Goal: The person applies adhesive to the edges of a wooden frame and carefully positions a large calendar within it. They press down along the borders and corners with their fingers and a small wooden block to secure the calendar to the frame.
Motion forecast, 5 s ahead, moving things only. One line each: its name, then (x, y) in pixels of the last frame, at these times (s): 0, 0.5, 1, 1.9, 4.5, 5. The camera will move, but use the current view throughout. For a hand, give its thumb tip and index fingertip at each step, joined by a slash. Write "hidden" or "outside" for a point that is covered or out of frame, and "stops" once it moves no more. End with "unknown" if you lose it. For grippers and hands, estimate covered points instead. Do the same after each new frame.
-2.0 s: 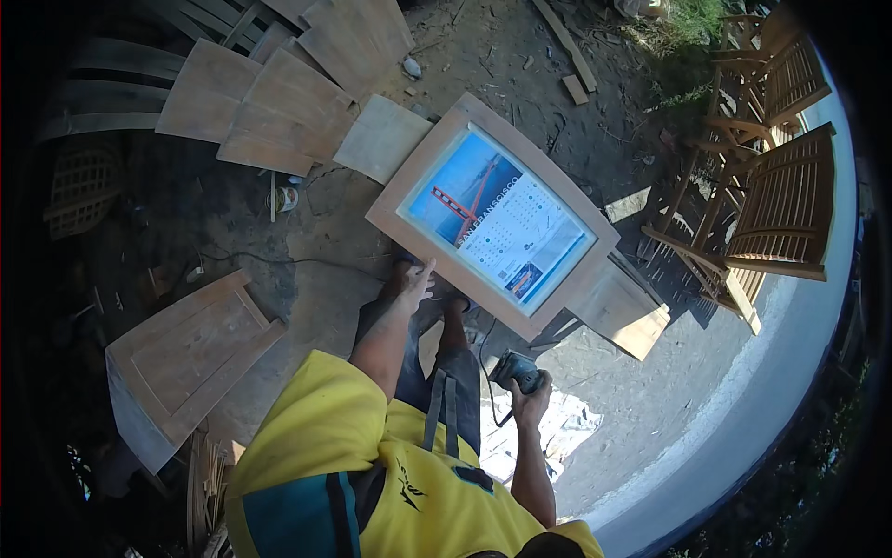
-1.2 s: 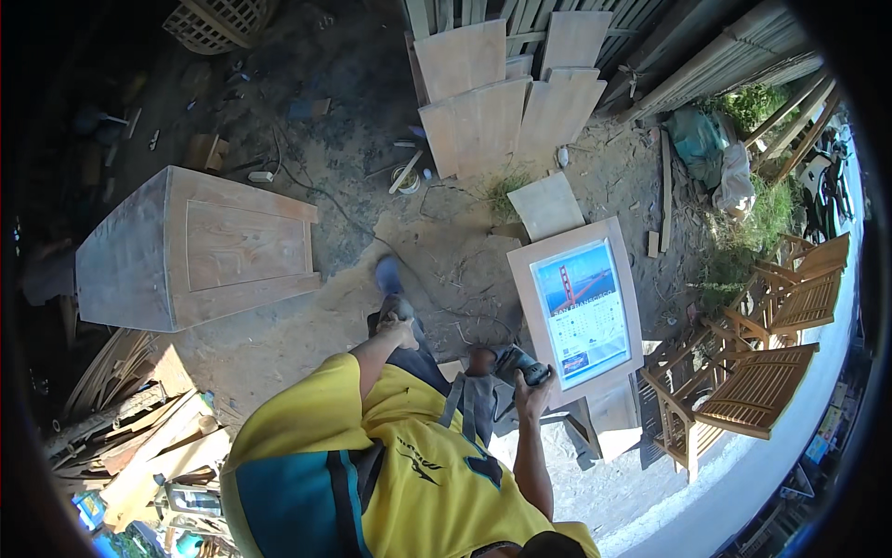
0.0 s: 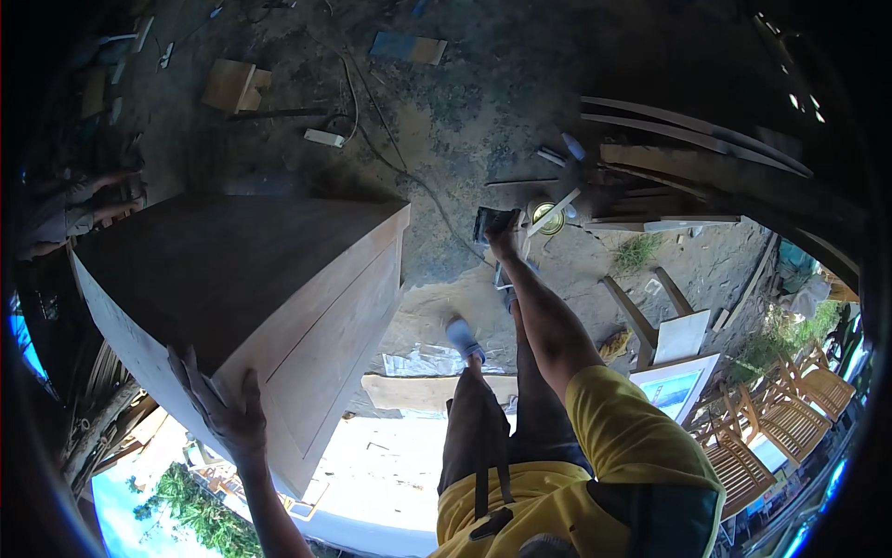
dark electric palm sander: (493, 225) (507, 190) (523, 199) stops
small folded piece of sandpaper: (552, 156) (552, 156) (560, 157) (569, 294) hidden hidden
left hand: (249, 370)/(187, 348) (242, 392)/(186, 376) (232, 384)/(182, 370) (271, 343)/(215, 316) (473, 434)/(476, 424) (477, 466)/(479, 458)
right hand: (488, 229)/(516, 209) (504, 193)/(526, 189) (556, 163)/(560, 149) (574, 276)/(567, 269) (525, 489)/(515, 480) (593, 479)/(583, 475)

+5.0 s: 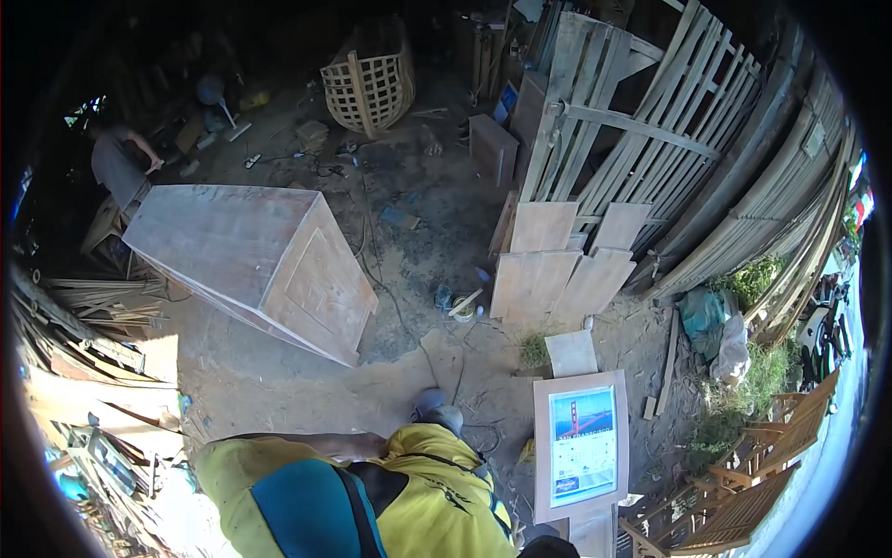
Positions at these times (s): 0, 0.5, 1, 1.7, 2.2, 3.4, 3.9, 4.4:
small folded piece of sandpaper: hidden (539, 477) hidden hidden hidden (454, 519) (478, 542) hidden
left hand: (388, 456)/(391, 456) (383, 470)/(392, 470) (393, 419)/(388, 429) (401, 362)/(397, 368) (388, 378)/(385, 383) (436, 370)/(433, 368) (557, 499)/(557, 495) outside
right hand: (531, 512)/(518, 517) (537, 468)/(526, 477) (529, 460)/(526, 470) (504, 401)/(506, 409) (503, 436)/(506, 444) (441, 513)/(455, 518) (471, 538)/(477, 544) (464, 529)/(455, 533)

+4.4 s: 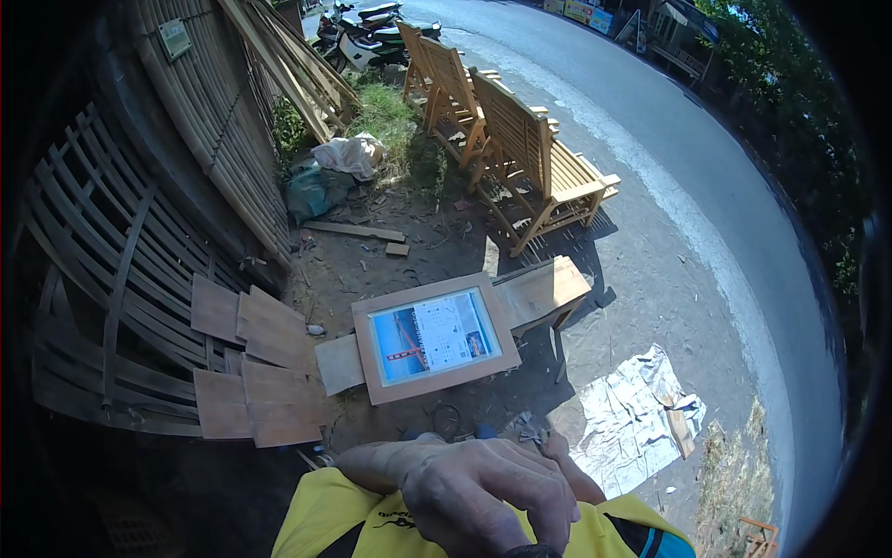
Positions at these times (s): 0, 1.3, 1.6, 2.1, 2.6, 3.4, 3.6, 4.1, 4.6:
small folded piece of sandpaper: hidden (527, 373) (550, 387) (539, 411) (512, 435) (589, 536) (597, 535) (551, 515) (523, 453)
left hand: outside (518, 391)/(518, 382) (539, 399)/(534, 396) (524, 409)/(527, 404) (506, 443)/(507, 447) (578, 515)/(574, 516) (572, 522)/(570, 520) (550, 498)/(558, 481) (484, 434)/(490, 419)
right hand: (541, 432)/(547, 436) (532, 377)/(527, 375) (553, 392)/(555, 385) (541, 418)/(546, 412) (508, 443)/(517, 439) (563, 517)/(572, 514) (566, 526)/(576, 527) (548, 519)/(550, 517) (527, 455)/(530, 448)

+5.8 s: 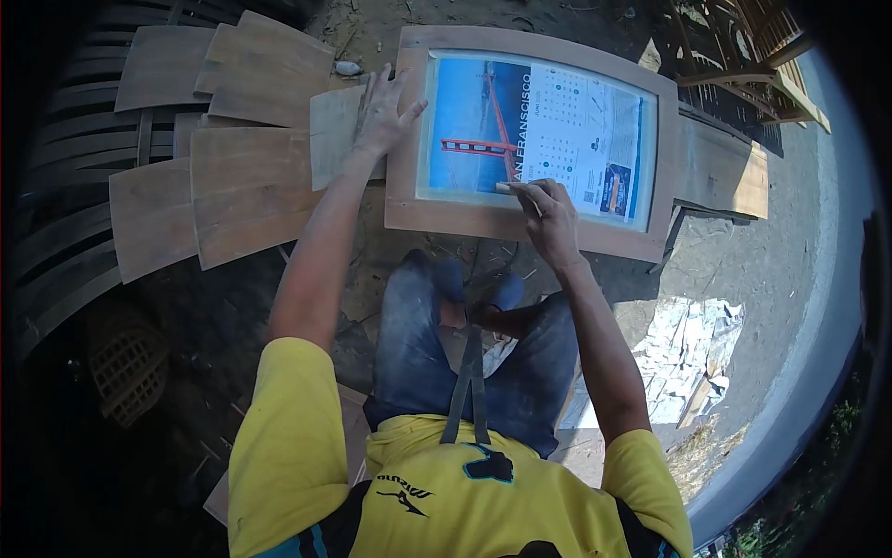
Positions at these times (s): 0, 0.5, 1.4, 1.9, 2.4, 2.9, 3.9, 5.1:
small folded piece of sandpaper: (506, 188) (429, 189) (488, 194) (435, 191) (560, 212) (475, 198) (613, 229) (620, 226)
left hand: (421, 100)/(409, 68) (434, 76)/(427, 48) (439, 76)/(432, 48) (444, 80)/(437, 52) (423, 75)/(420, 48) (436, 74)/(433, 48) (407, 80)/(402, 57) (416, 75)/(412, 51)
right hand: (525, 198)/(517, 185) (449, 195)/(441, 186) (502, 196)/(501, 191) (451, 193)/(443, 186) (575, 214)/(571, 208) (491, 196)/(488, 195) (628, 233)/(624, 227) (631, 230)/(626, 224)

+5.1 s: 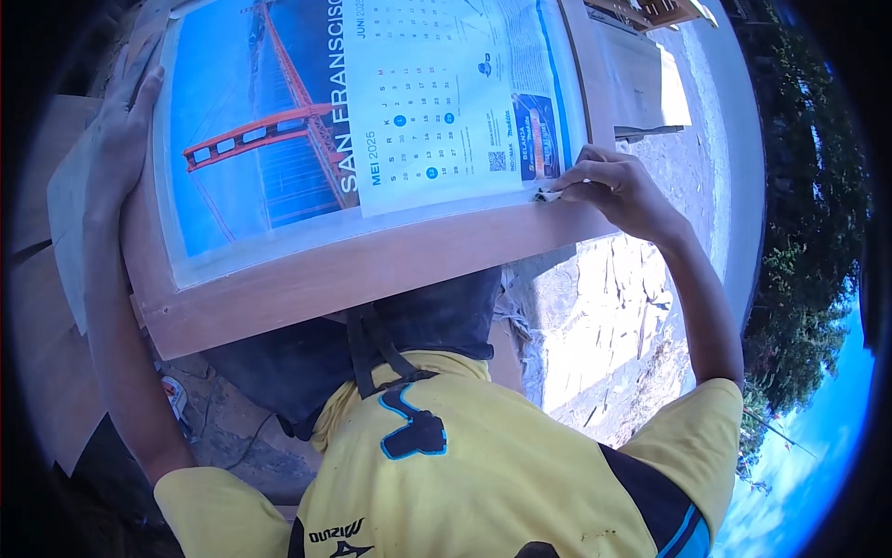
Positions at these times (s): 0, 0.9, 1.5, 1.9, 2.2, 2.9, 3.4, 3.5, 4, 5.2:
small folded piece of sandpaper: (549, 194) (599, 153) (569, 4) (573, 11) (593, 158) (592, 168) (570, 0) (572, 49) (602, 135) (575, 4)
left hand: (152, 77)/(149, 45) (157, 70)/(156, 40) (165, 78)/(181, 40) (170, 69)/(185, 32) (160, 68)/(174, 29) (166, 77)/(179, 36) (175, 77)/(186, 41) (170, 82)/(178, 44) (151, 102)/(133, 62) (356, 255)/(401, 206)
right hand: (568, 194)/(558, 187) (605, 165)/(612, 157) (568, 17)/(575, 16) (572, 18)/(576, 17) (597, 165)/(602, 169) (599, 176)/(607, 179) (578, 9)/(578, 6) (581, 54)/(587, 55) (607, 146)/(605, 132) (567, 22)/(572, 20)

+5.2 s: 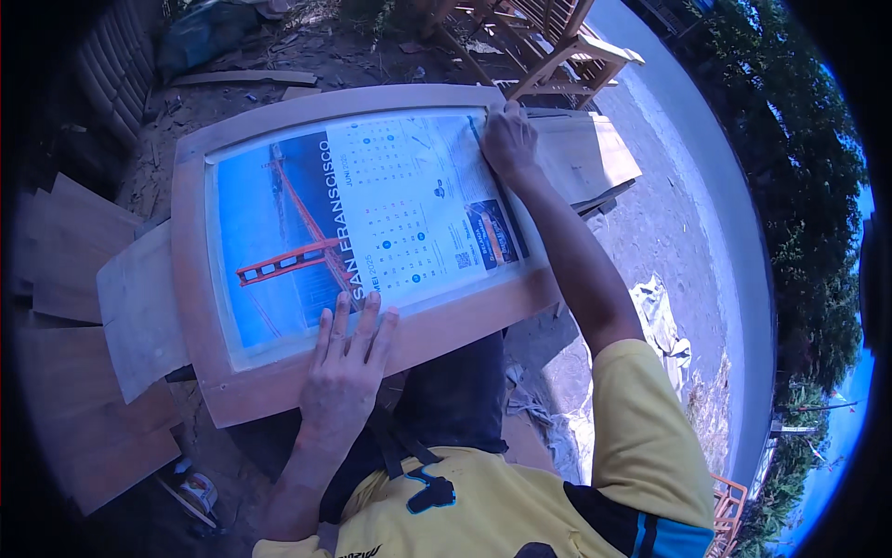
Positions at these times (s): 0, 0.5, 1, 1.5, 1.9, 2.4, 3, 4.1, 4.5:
small folded piece of sandpaper: (495, 109) (491, 134) (487, 159) (515, 199) (538, 235) (550, 250) (519, 265) (448, 207) (413, 182)
left hand: (359, 355)/(387, 312) (354, 358)/(382, 315) (353, 351)/(375, 307) (368, 353)/(394, 310) (362, 344)/(388, 301) (370, 348)/(388, 306) (342, 378)/(360, 327) (324, 390)/(323, 370) (286, 337)/(245, 295)
right hand: (493, 128)/(497, 124) (477, 117)/(479, 113) (500, 174)/(499, 169) (490, 123)/(492, 120) (550, 236)/(547, 231) (555, 244)/(556, 246) (526, 260)/(519, 258) (259, 347)/(253, 342) (418, 191)/(414, 185)

